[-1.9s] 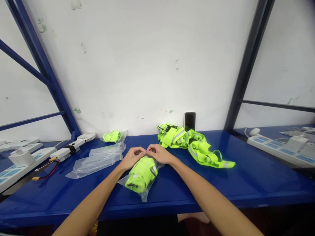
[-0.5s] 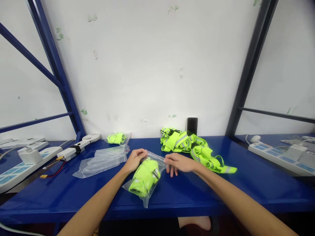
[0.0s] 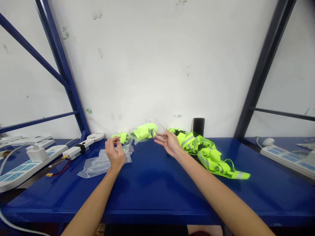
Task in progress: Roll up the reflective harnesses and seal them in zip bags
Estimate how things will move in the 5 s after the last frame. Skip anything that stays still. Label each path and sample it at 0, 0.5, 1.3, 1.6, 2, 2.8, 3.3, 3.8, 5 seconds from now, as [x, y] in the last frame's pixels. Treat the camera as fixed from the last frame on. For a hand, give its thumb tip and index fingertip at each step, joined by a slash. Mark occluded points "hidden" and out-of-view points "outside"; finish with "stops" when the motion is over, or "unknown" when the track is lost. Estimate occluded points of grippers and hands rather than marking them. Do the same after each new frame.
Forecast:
neon yellow reflective harness: [187, 142] [175, 143] [161, 159] [162, 159] [157, 156] [173, 135] hidden [156, 179] [160, 186]
left hand: [121, 142]/[123, 139] [142, 154]/[147, 155] [148, 159]/[152, 155] [152, 163]/[152, 162] [153, 159]/[155, 153] [147, 146]/[147, 143] [141, 92]/[142, 89] [151, 147]/[154, 142] [152, 146]/[149, 141]
right hand: [165, 131]/[161, 131] [177, 138]/[175, 132] [171, 134]/[172, 133] [171, 143]/[170, 139] [167, 152]/[161, 150] [176, 118]/[170, 115] [163, 78]/[153, 65] [160, 144]/[160, 140] [165, 139]/[157, 144]

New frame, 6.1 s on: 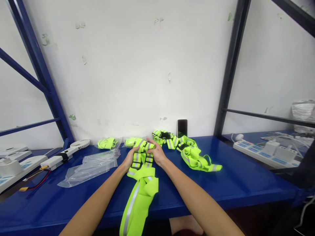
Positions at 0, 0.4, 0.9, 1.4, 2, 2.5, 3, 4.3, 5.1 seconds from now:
neon yellow reflective harness: [142, 174] [145, 173] [146, 165] [146, 164] [144, 160] [144, 158] [144, 154] [145, 149] [147, 148]
left hand: [139, 147]/[143, 148] [140, 145]/[146, 151] [140, 151]/[138, 140] [141, 152]/[140, 145] [139, 150]/[140, 138] [143, 151]/[143, 142] [144, 151]/[142, 145] [142, 147]/[148, 146] [148, 156]/[143, 144]
right hand: [148, 152]/[146, 141] [149, 154]/[144, 149] [149, 142]/[142, 145] [148, 144]/[142, 147] [149, 144]/[150, 144] [148, 147]/[150, 142] [148, 148]/[149, 142] [146, 148]/[148, 140] [149, 152]/[147, 143]

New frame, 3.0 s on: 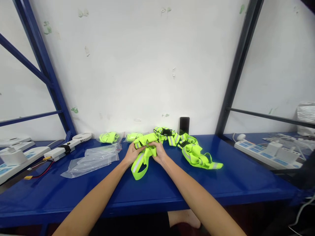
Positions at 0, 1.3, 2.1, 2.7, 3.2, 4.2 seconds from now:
left hand: [145, 147]/[144, 141] [143, 143]/[149, 141] [149, 152]/[144, 140] [144, 148]/[144, 145] [146, 149]/[147, 146] [140, 142]/[142, 143]
right hand: [149, 144]/[150, 138] [147, 144]/[150, 136] [150, 147]/[148, 138] [151, 150]/[148, 138] [149, 142]/[149, 145] [140, 148]/[141, 143]

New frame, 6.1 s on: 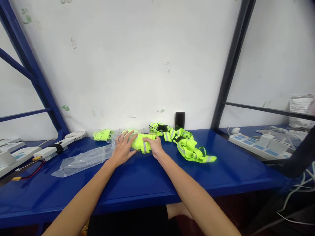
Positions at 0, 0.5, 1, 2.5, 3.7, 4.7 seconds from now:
neon yellow reflective harness: [143, 143] [142, 145] [144, 147] [127, 152] [126, 156] [125, 155]
clear plastic zip bag: [120, 140] [118, 145] [125, 148] [130, 153] stops
left hand: [138, 149]/[138, 135] [142, 155]/[140, 136] [147, 155]/[145, 137] [152, 158]/[151, 141] [141, 140]/[139, 145] [141, 138]/[140, 140]
right hand: [144, 138]/[147, 136] [144, 140]/[146, 137] [143, 141]/[146, 136] [141, 149]/[141, 148] [142, 146]/[142, 149] [140, 150]/[142, 150]

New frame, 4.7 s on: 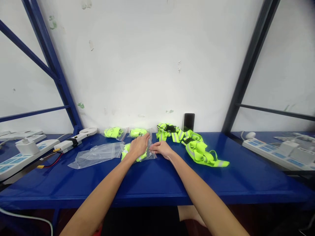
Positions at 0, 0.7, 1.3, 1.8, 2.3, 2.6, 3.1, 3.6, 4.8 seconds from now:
right hand: [148, 149]/[150, 149] [149, 147]/[149, 149] [148, 146]/[149, 149] [149, 146]/[149, 149] [149, 146]/[150, 149] [148, 143]/[149, 145] [149, 143]/[150, 146] [150, 142]/[150, 144] [150, 141]/[149, 142]

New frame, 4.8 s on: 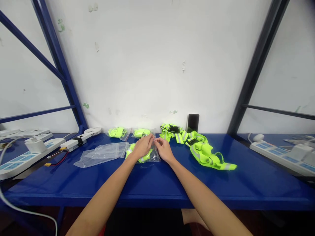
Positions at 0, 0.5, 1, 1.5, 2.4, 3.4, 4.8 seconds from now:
neon yellow reflective harness: [139, 153] [139, 154] [135, 152] [135, 151] [135, 151] [136, 151] [141, 143]
clear plastic zip bag: [144, 153] [143, 153] [139, 149] [139, 149] [139, 149] [140, 148] [142, 140]
left hand: [153, 138]/[153, 140] [153, 139]/[153, 141] [144, 132]/[145, 134] [144, 133]/[145, 134] [144, 132]/[145, 134] [146, 133]/[147, 135] [163, 155]/[165, 156]
right hand: [154, 141]/[152, 143] [153, 143]/[152, 146] [152, 145]/[152, 148] [152, 145]/[151, 148] [152, 145]/[152, 148] [152, 145]/[152, 147] [152, 134]/[153, 136]

